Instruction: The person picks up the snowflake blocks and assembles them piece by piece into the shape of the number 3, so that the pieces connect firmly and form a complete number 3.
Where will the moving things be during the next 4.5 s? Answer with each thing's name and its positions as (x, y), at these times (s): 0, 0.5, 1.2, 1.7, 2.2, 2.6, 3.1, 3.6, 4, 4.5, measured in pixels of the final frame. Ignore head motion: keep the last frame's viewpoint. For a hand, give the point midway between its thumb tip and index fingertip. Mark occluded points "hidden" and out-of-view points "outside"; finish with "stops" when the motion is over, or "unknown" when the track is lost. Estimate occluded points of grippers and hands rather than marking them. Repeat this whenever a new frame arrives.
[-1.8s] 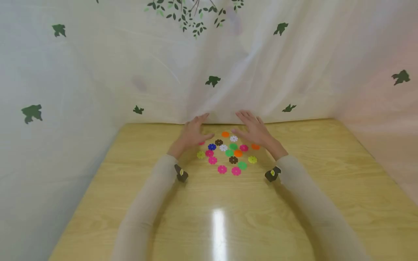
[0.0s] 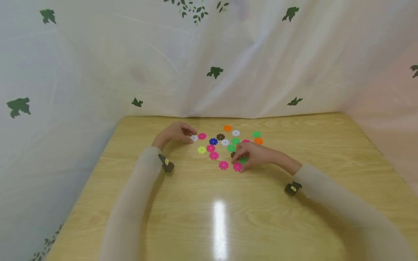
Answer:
white snowflake block: (194, 138) (196, 138) (192, 135) (195, 134) (208, 125) (218, 122) stops
pink snowflake block: (238, 167) (238, 167) (234, 162) (234, 145) (232, 124) (229, 120) (229, 119) (228, 121) stops
left hand: (195, 138) (196, 139) (193, 135) (195, 132) (207, 126) (217, 121) stops
right hand: (237, 168) (237, 168) (233, 164) (234, 145) (234, 125) (232, 120) (230, 121) stops

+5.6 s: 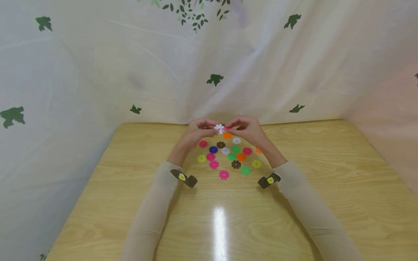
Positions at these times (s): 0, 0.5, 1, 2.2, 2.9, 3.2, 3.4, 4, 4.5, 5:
pink snowflake block: (227, 128) (222, 125) (219, 124) (221, 124) stops
brown snowflake block: (236, 165) (236, 165) (236, 165) (232, 149) (233, 124) (232, 124) (232, 122) stops
right hand: (227, 129) (230, 128) (233, 156) (231, 148) (234, 122) (234, 122) stops

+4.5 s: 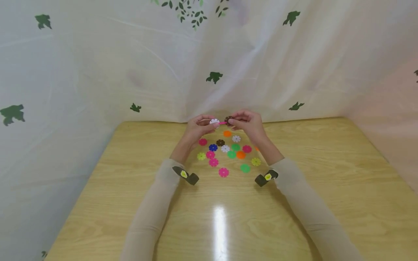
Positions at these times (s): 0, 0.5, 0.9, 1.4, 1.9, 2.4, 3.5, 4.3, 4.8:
white snowflake block: (215, 122) (214, 122) (217, 122) (217, 136) (216, 135) (214, 134) (213, 134) (215, 136) (215, 136)
pink snowflake block: (222, 123) (222, 123) (223, 123) (223, 130) (219, 129) (216, 128) (214, 127) (218, 129) (219, 130)
brown snowflake block: (229, 120) (228, 120) (229, 119) (227, 124) (222, 121) (216, 121) (214, 120) (220, 122) (223, 123)
yellow snowflake block: (256, 162) (256, 162) (256, 162) (256, 162) (256, 162) (256, 162) (252, 160) (236, 125) (231, 123)
left hand: (217, 121) (217, 121) (219, 122) (224, 127) (221, 124) (216, 125) (215, 123) (220, 124) (221, 124)
right hand: (231, 118) (231, 118) (232, 117) (228, 122) (231, 121) (245, 148) (253, 161) (238, 124) (234, 123)

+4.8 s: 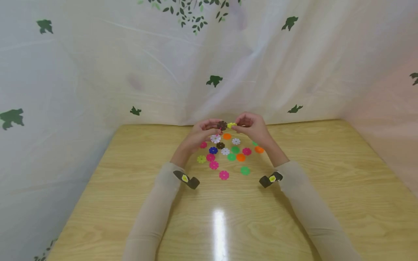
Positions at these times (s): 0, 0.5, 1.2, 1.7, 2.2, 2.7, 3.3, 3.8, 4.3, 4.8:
white snowflake block: (216, 138) (215, 137) (213, 139) (214, 139) (215, 140) (210, 138) stops
pink snowflake block: (219, 133) hidden hidden hidden hidden (213, 133) stops
brown snowflake block: (223, 125) (223, 125) (221, 126) (224, 127) (222, 127) (215, 124) stops
yellow snowflake block: (231, 125) (230, 125) (228, 126) (230, 129) (228, 128) (221, 122) stops
left hand: (221, 126) (222, 125) (223, 126) (224, 126) (223, 127) (217, 122) stops
right hand: (234, 126) (233, 125) (231, 127) (230, 129) (229, 128) (233, 137) (245, 171) (245, 174) (245, 174) (244, 164)

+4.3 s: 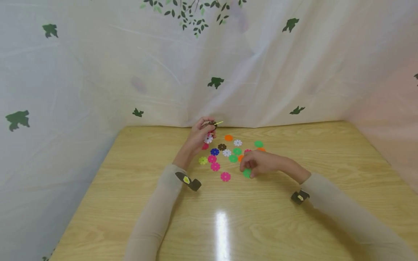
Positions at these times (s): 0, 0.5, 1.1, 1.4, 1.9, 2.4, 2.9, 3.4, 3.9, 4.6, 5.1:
yellow snowflake block: (219, 123) (220, 123) (222, 126) (224, 126) stops
green snowflake block: (248, 173) (245, 166) (234, 127) (234, 126) stops
left hand: (215, 123) (216, 124) (218, 126) (220, 127) (221, 127) (222, 125) (224, 125) (224, 126) (225, 125) stops
right hand: (247, 175) (245, 165) (235, 124) stops

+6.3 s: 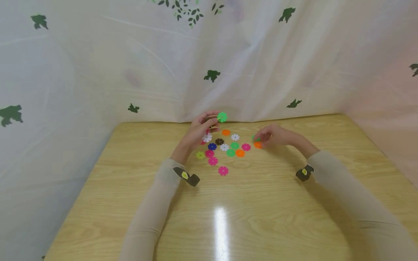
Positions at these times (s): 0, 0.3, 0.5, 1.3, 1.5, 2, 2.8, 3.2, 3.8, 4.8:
white snowflake block: (207, 138) (208, 138) (208, 139) (208, 141) (209, 141) (211, 143) (215, 146) (215, 149) stops
pink snowflake block: hidden hidden hidden (209, 135) (209, 136) (210, 136) (213, 140) (215, 142) stops
yellow snowflake block: (218, 120) (218, 120) hidden hidden hidden hidden hidden hidden (218, 132) hidden
orange snowflake block: (258, 145) (258, 145) (258, 145) (242, 128) (235, 123) (232, 121) (231, 122) stops
left hand: (219, 116) (219, 116) (219, 117) (219, 117) (219, 118) (221, 119) (222, 121) (223, 122) stops
right hand: (258, 144) (257, 145) (258, 146) (241, 128) (236, 123) (233, 122) (232, 123) stops

